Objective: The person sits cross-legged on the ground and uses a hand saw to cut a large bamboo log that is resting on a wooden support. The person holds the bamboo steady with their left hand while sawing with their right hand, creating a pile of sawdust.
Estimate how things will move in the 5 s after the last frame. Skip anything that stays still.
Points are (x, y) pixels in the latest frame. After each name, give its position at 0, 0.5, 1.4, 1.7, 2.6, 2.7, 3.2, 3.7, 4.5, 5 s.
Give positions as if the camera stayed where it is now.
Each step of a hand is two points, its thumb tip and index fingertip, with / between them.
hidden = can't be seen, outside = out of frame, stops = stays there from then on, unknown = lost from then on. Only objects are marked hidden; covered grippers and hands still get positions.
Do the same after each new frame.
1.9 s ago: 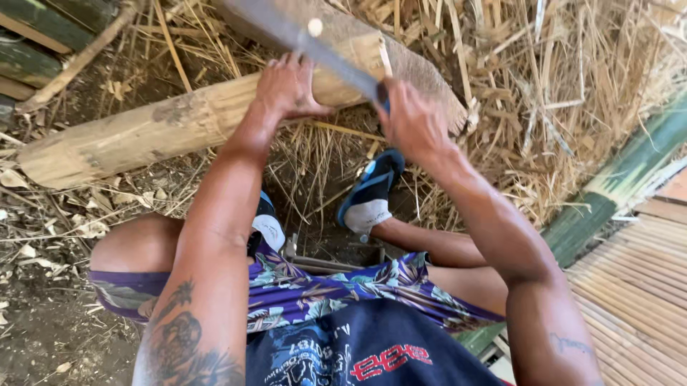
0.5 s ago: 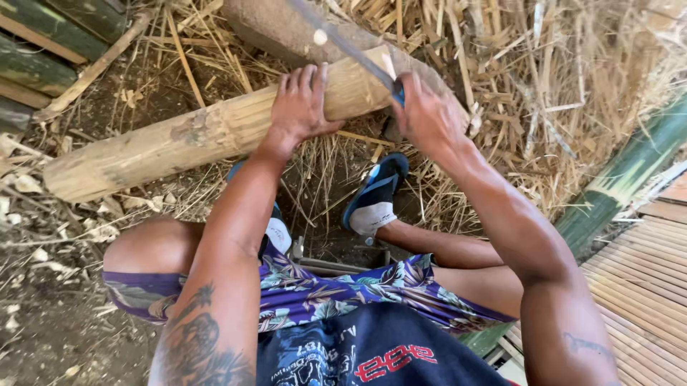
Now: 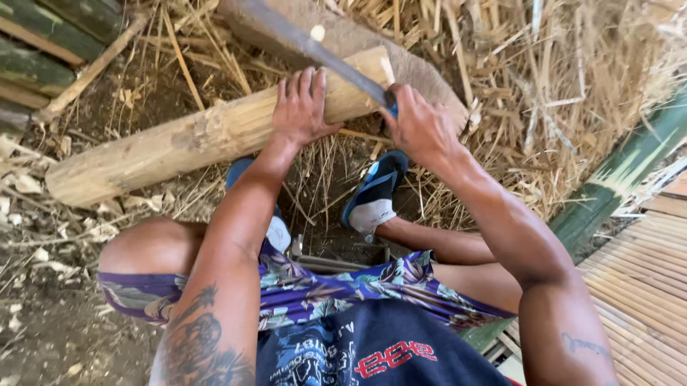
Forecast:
thick pale bamboo log: (220, 131) (222, 130) (220, 134) (223, 135) (230, 134) (234, 127) (234, 105) (228, 111) (221, 115) (221, 116)
machete with blue handle: (320, 54) (321, 47) (356, 46) (349, 61) (410, 37) (413, 40) (435, 50) (353, 65) (383, 51) (383, 49)
left hand: (342, 128)/(318, 71) (339, 129)/(322, 77) (339, 132)/(328, 82) (337, 128)/(326, 84) (332, 141)/(330, 80) (300, 151)/(298, 81) (293, 132)/(284, 73) (330, 127)/(321, 56) stops
right hand: (386, 110)/(398, 101) (394, 108)/(402, 96) (407, 93)/(422, 85) (395, 113)/(411, 102) (393, 73)/(411, 70) (389, 72)/(404, 72) (404, 88)/(417, 76) (397, 129)/(409, 105) (408, 110)/(419, 106) (409, 103)/(426, 96)

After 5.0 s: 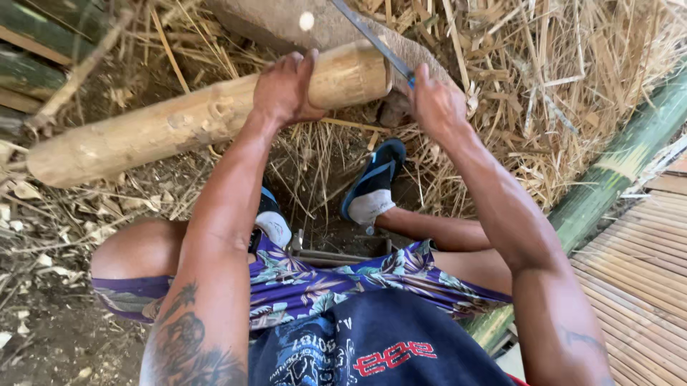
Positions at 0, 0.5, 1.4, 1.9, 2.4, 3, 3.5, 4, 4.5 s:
thick pale bamboo log: (209, 114) (206, 122) (207, 121) (208, 124) (211, 125) (208, 124) (214, 121) (203, 131) (205, 134)
machete with blue handle: (370, 38) (357, 33) (366, 36) (365, 40) (364, 37) (420, 37) (401, 28) (285, 73) (283, 65)
right hand: (400, 92)/(417, 84) (403, 82)/(413, 84) (405, 88)/(416, 83) (405, 89)/(415, 84) (409, 84)/(421, 78) (427, 90)/(433, 86) (385, 53)/(392, 48) (384, 124)/(390, 102) (378, 116)/(388, 106)

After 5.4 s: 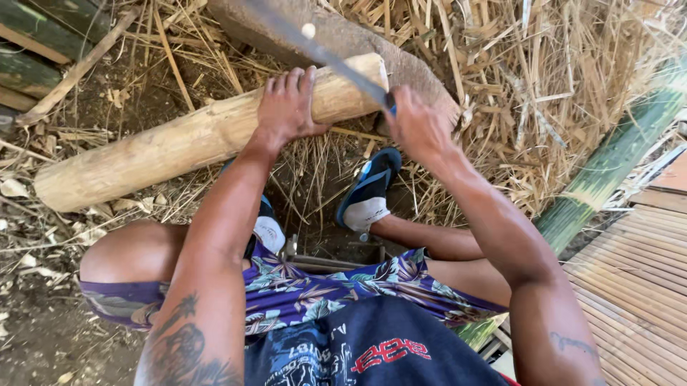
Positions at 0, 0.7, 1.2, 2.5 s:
thick pale bamboo log: (210, 135) (214, 136) (214, 131) (203, 110)
machete with blue handle: (317, 54) (261, 123) (268, 136) (460, 51)
left hand: (328, 133)/(306, 67) (329, 111)/(307, 61) (311, 100)/(307, 68) (315, 98)/(304, 42)
right hand: (389, 107)/(399, 103) (382, 135)/(389, 125) (380, 137)/(386, 122) (412, 74)/(421, 72)

